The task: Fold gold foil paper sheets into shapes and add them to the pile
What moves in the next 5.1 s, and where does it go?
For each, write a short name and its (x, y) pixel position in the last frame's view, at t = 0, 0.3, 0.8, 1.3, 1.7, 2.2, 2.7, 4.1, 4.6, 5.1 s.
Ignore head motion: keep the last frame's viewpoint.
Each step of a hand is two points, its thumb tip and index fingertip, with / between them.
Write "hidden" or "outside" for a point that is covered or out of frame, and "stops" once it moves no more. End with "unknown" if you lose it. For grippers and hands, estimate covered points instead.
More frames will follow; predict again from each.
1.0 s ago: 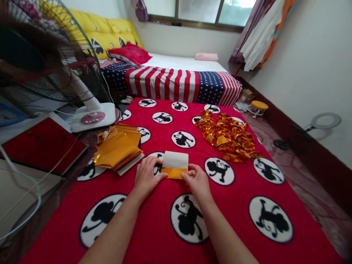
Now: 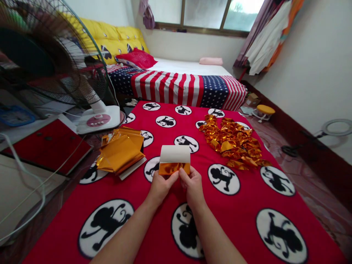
gold foil paper sheet: (175, 161) (182, 161) (179, 161) (172, 158) (179, 159) (174, 164) (177, 158) (180, 160) (174, 179) (170, 184)
left hand: (179, 171)/(179, 169) (171, 169)/(169, 176) (176, 170)/(174, 179) (170, 168)/(169, 179) (179, 174)/(177, 176) (162, 164)/(164, 171) (172, 167)/(171, 168) (155, 162)/(160, 157) (156, 165)/(156, 155) (165, 168)/(166, 166)
right hand: (180, 168)/(181, 173) (187, 167)/(188, 171) (177, 171)/(178, 174) (202, 165)/(199, 178) (186, 168)/(186, 176) (183, 172)/(184, 182) (182, 171)/(180, 177) (189, 170)/(188, 169) (187, 170)/(186, 170) (181, 172)/(183, 169)

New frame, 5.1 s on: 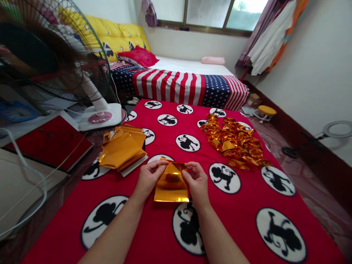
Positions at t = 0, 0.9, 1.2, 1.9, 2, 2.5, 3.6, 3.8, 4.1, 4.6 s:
gold foil paper sheet: (172, 182) (171, 178) (172, 178) (174, 177) (174, 177) (173, 175) stops
left hand: (167, 166)/(168, 164) (172, 173)/(172, 168) (172, 174)/(172, 168) (168, 172)/(170, 168) (168, 171)/(169, 169) (167, 169)/(167, 170) stops
right hand: (183, 170)/(185, 167) (177, 175)/(177, 168) (179, 173)/(177, 170) (182, 171)/(180, 170) (182, 171)/(181, 170) (183, 170)/(182, 169) (184, 171)/(186, 166) (183, 171)/(186, 170) (185, 171)/(187, 170) (186, 169)/(187, 168)

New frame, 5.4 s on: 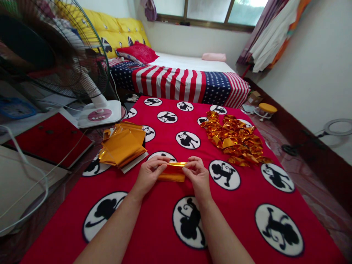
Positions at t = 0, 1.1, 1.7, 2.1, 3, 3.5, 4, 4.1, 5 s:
right hand: (184, 168)/(186, 168) (183, 167)/(185, 167) (184, 168)/(186, 168) (182, 169)/(184, 168) (184, 167)/(184, 168) (182, 168)/(184, 168) (185, 167)/(193, 164) (186, 166)/(194, 164) (187, 166)/(195, 161)

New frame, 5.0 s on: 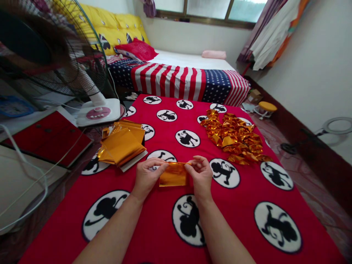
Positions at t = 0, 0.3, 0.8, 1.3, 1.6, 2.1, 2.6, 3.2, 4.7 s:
left hand: (167, 164)/(166, 168) (167, 164)/(166, 168) (167, 164)/(167, 168) (168, 165)/(165, 170) (168, 165)/(164, 170) (167, 165)/(158, 172) (168, 166)/(160, 169) (167, 170)/(170, 171) (170, 169)/(170, 170)
right hand: (187, 164)/(194, 159) (186, 164)/(195, 158) (187, 164)/(197, 159) (187, 164)/(197, 159) (187, 164)/(197, 159) (187, 164)/(196, 159) (186, 166)/(194, 162) (188, 170)/(186, 169) (178, 168)/(185, 168)

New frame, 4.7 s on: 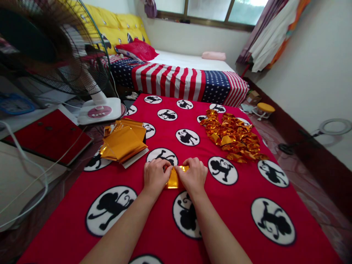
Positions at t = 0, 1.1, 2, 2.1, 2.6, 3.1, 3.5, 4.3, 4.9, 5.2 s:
left hand: (171, 166)/(170, 168) (170, 162)/(167, 158) (178, 168)/(179, 170) (178, 169)/(179, 171) (175, 170)/(177, 173) (167, 168)/(170, 170) (164, 160)/(164, 157) (176, 169)/(176, 170) (173, 169)/(173, 170) (168, 163)/(166, 164)
right hand: (178, 165)/(185, 166) (187, 163)/(189, 161) (181, 167)/(182, 170) (181, 168)/(181, 170) (180, 169)/(180, 172) (185, 166)/(185, 168) (190, 162)/(190, 165) (181, 168)/(181, 170) (182, 171)/(180, 174) (187, 166)/(186, 168)

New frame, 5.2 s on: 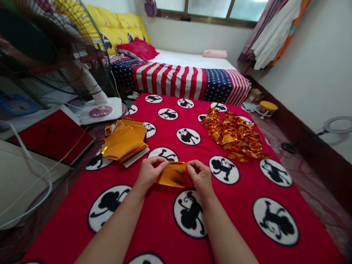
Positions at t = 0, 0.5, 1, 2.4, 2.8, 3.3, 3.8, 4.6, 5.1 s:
left hand: (168, 162)/(167, 163) (173, 164)/(172, 164) (175, 168)/(172, 155) (172, 166)/(165, 151) (175, 167)/(168, 151) (174, 166)/(165, 152) (173, 165)/(165, 153) (172, 165)/(166, 154) (175, 168)/(171, 156)
right hand: (188, 165)/(187, 168) (180, 167)/(180, 168) (181, 166)/(180, 168) (184, 165)/(183, 168) (179, 168)/(180, 168) (183, 166)/(186, 168) (188, 166)/(190, 171) (180, 169)/(181, 167) (178, 169)/(181, 170)

